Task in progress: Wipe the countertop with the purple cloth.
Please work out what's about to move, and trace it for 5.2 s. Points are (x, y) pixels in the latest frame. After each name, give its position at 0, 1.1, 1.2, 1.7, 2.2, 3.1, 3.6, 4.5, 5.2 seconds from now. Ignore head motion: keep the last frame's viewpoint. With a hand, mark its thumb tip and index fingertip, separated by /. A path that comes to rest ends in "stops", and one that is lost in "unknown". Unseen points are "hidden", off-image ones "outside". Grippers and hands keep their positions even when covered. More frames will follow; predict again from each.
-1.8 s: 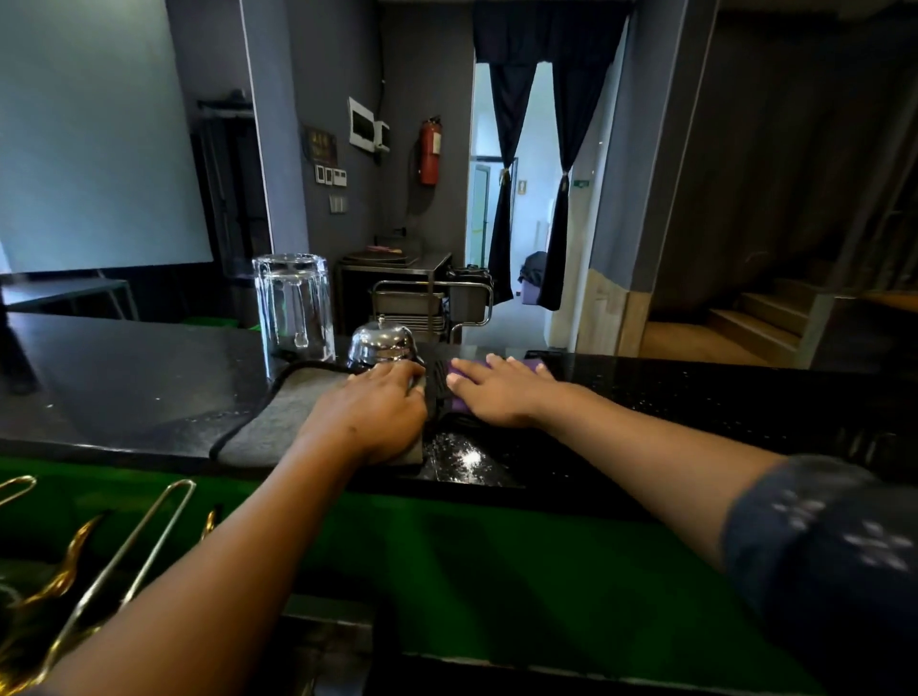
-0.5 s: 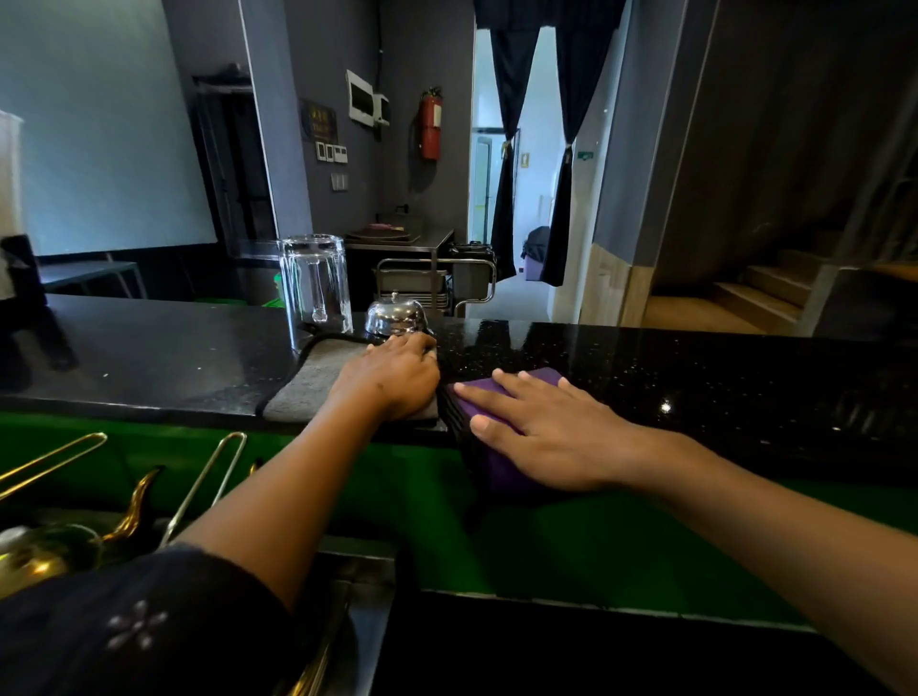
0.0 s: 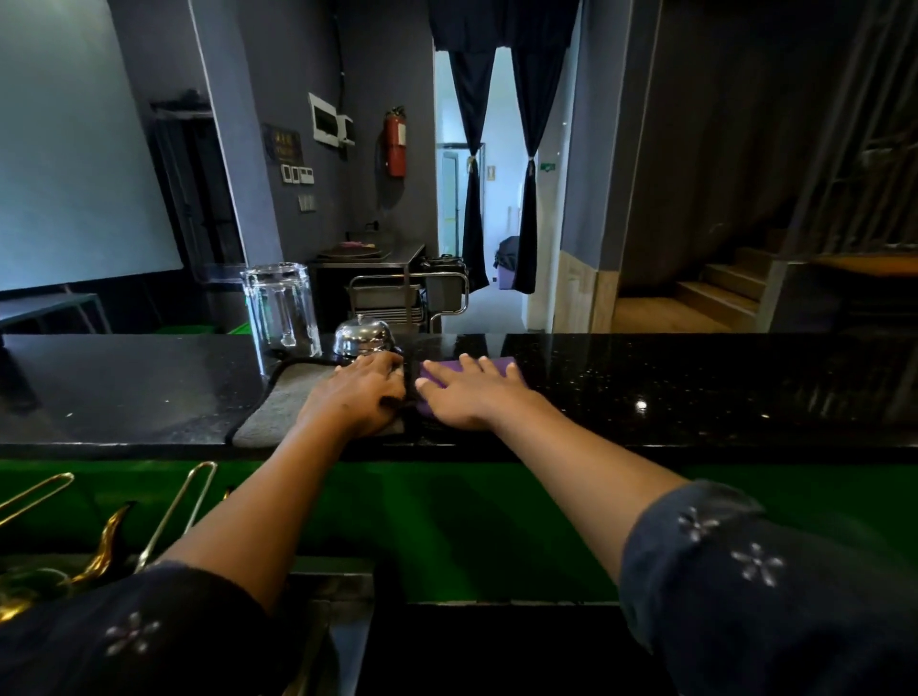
purple cloth: (470, 387) (517, 420) (573, 423) (713, 415) (696, 429) (908, 417) outside outside outside
left hand: (402, 369)/(398, 353) (419, 360)/(411, 345) (449, 366)/(438, 346) (553, 408)/(536, 381) (534, 408)/(526, 381) (781, 413)/(739, 385) (912, 404)/(810, 395) outside outside
right hand: (418, 380)/(426, 358) (472, 404)/(474, 378) (532, 401)/(524, 375) (664, 393)/(656, 368) (671, 406)/(644, 378) (880, 391)/(843, 372) outside outside outside

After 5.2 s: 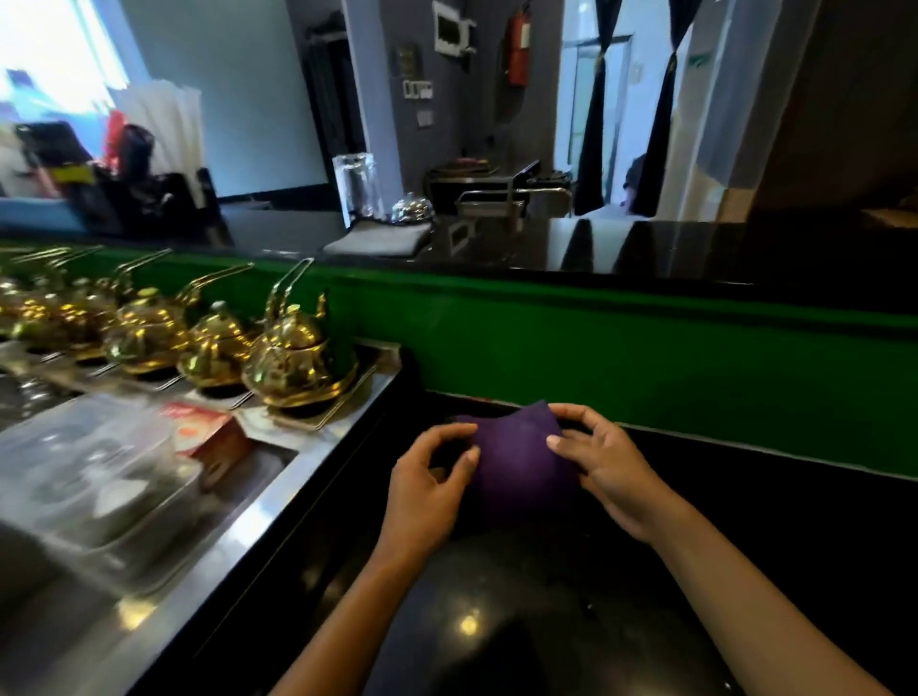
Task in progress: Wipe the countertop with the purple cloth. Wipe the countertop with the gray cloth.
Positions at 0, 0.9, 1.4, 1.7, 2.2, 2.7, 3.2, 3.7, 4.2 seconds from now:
purple cloth: (516, 462) (357, 437) (343, 437) (359, 419) (341, 431) stops
gray cloth with green underside: (380, 238) (380, 238) (380, 238) (380, 238) (380, 238) (386, 239) (416, 206) (484, 253) (497, 248)
left hand: (476, 453)/(478, 430) (311, 442)/(300, 424) (330, 443)/(321, 415) (344, 421)/(332, 394) (381, 264)/(374, 235) (359, 257)/(375, 237) (369, 168)/(367, 160) (428, 191)/(431, 191) (456, 182)/(451, 190)
right hand: (544, 443)/(542, 413) (354, 402)/(344, 391) (335, 422)/(327, 410) (349, 407)/(343, 391) (412, 256)/(409, 259) (394, 258)/(393, 238) (445, 158)/(441, 151) (521, 192)/(516, 190) (525, 195)/(523, 195)

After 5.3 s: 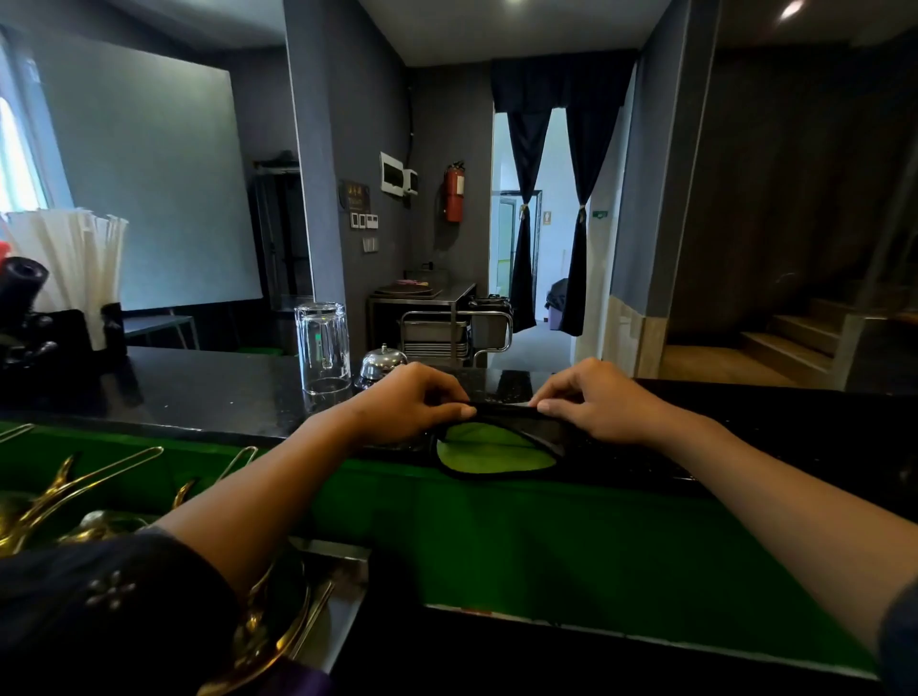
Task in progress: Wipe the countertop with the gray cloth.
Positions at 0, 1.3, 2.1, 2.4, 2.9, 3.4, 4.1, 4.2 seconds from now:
gray cloth with green underside: (501, 435) (509, 437) (459, 421) (508, 403) (542, 409) (538, 443) (464, 442) (450, 446)
left hand: (474, 409)/(474, 410) (468, 370)/(463, 351) (389, 395)/(391, 391) (387, 394)/(391, 390) (387, 389)/(386, 387) (396, 394)/(391, 399) stops
right hand: (537, 404)/(526, 405) (504, 368)/(502, 352) (413, 384)/(439, 372) (468, 371)/(482, 363) (501, 368)/(520, 365) (482, 394)/(490, 386) (432, 400)/(439, 380) (415, 404)/(422, 384)

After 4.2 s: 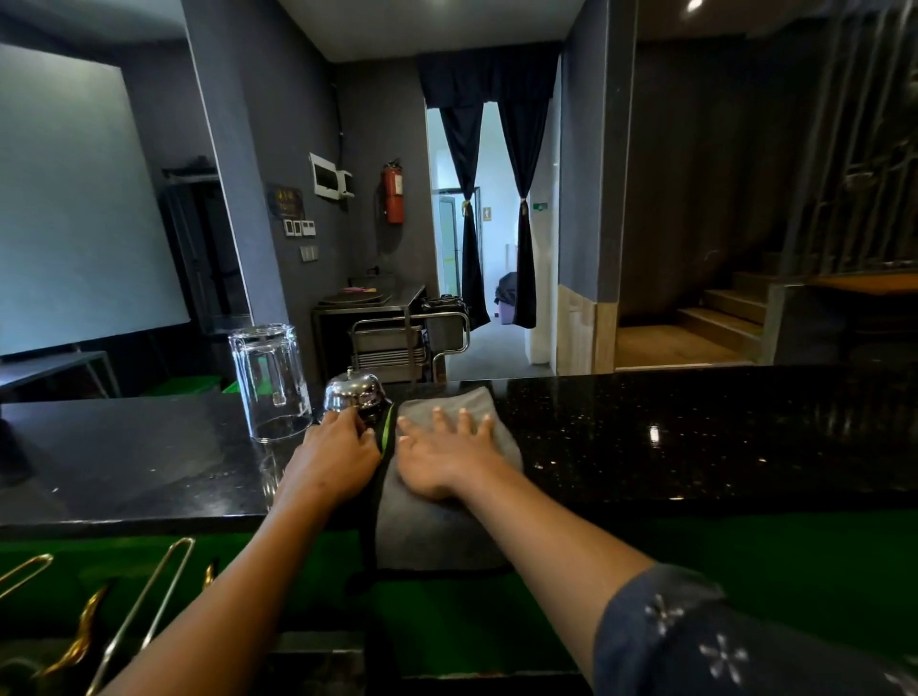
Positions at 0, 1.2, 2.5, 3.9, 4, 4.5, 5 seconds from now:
gray cloth with green underside: (445, 481) (540, 428) (503, 510) (683, 494) (672, 483) (579, 421) (677, 425)
left hand: (372, 428)/(367, 429) (382, 424)/(382, 426) (355, 456)/(343, 432) (533, 443)/(504, 416) stops
right hand: (400, 440)/(403, 411) (495, 404)/(495, 384) (422, 466)/(425, 431) (613, 444)/(600, 418) (605, 429)/(597, 408) (540, 400)/(531, 386) (631, 400)/(620, 382)

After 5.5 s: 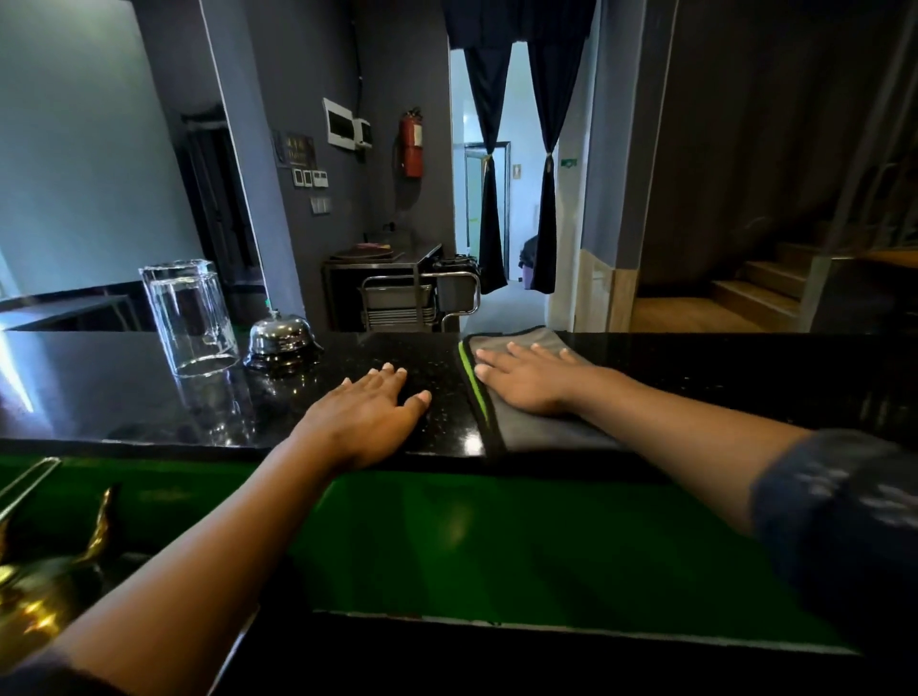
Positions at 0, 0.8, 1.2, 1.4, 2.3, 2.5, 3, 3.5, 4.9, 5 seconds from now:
gray cloth with green underside: (535, 392) (577, 390) (639, 438) (607, 408) (391, 434) (401, 436) (501, 366) (421, 381) (703, 470) (693, 475)
left hand: (425, 393)/(406, 361) (424, 393)/(406, 363) (419, 395)/(403, 368) (421, 393)/(407, 366) (307, 392)/(306, 367) (308, 393)/(309, 365) (308, 390)/(314, 361) (309, 389)/(314, 363) (412, 424)/(406, 390) (479, 419)/(467, 381)
right hand: (476, 365)/(479, 348) (516, 358)/(529, 340) (572, 401)/(566, 374) (537, 367)/(551, 347) (310, 390)/(338, 366) (320, 384)/(345, 361) (452, 331)/(474, 325) (361, 353)/(390, 336) (634, 395)/(644, 376) (620, 400)/(629, 379)

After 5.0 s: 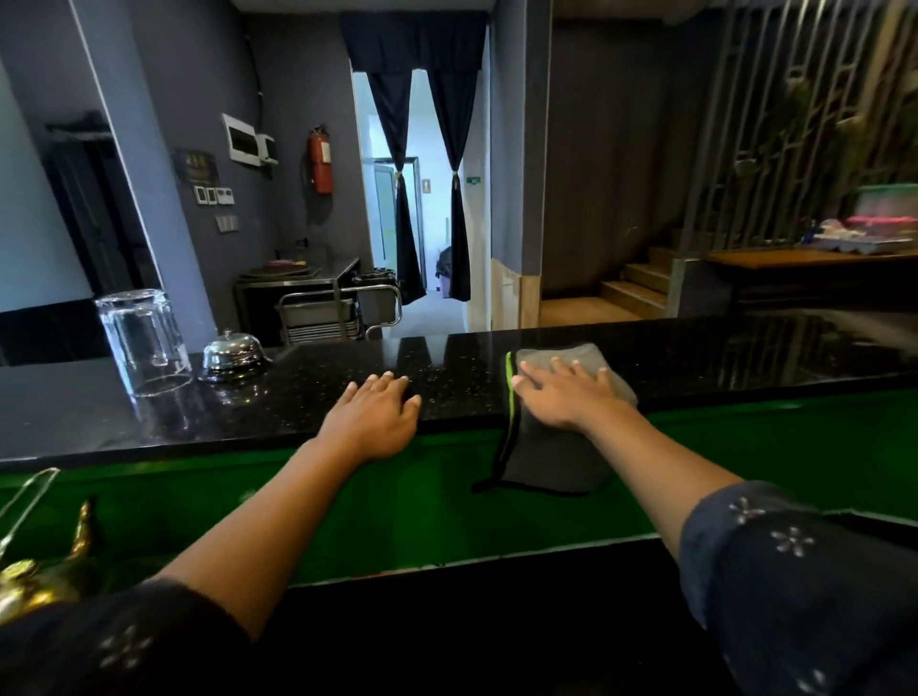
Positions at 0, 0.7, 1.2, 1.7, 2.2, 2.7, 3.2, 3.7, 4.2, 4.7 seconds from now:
gray cloth with green underside: (564, 419) (546, 389) (608, 390) (525, 364) (575, 358) (576, 389) (583, 401) (617, 407) (706, 401) (711, 405)
left hand: (416, 396)/(404, 372) (484, 376)/(466, 357) (483, 375)/(468, 356) (482, 374)/(472, 355) (483, 375)/(470, 356) (484, 375)/(468, 357) (479, 374)/(465, 357) (484, 373)/(467, 355) (480, 374)/(465, 357) (497, 368)/(472, 354)
right hand: (513, 374)/(521, 360) (505, 353)/(514, 339) (550, 356)/(546, 341) (493, 332)/(487, 330) (547, 330)/(548, 321) (524, 364)/(518, 350) (531, 365)/(529, 352) (567, 359)/(581, 349) (653, 358)/(657, 347) (663, 364)/(659, 350)

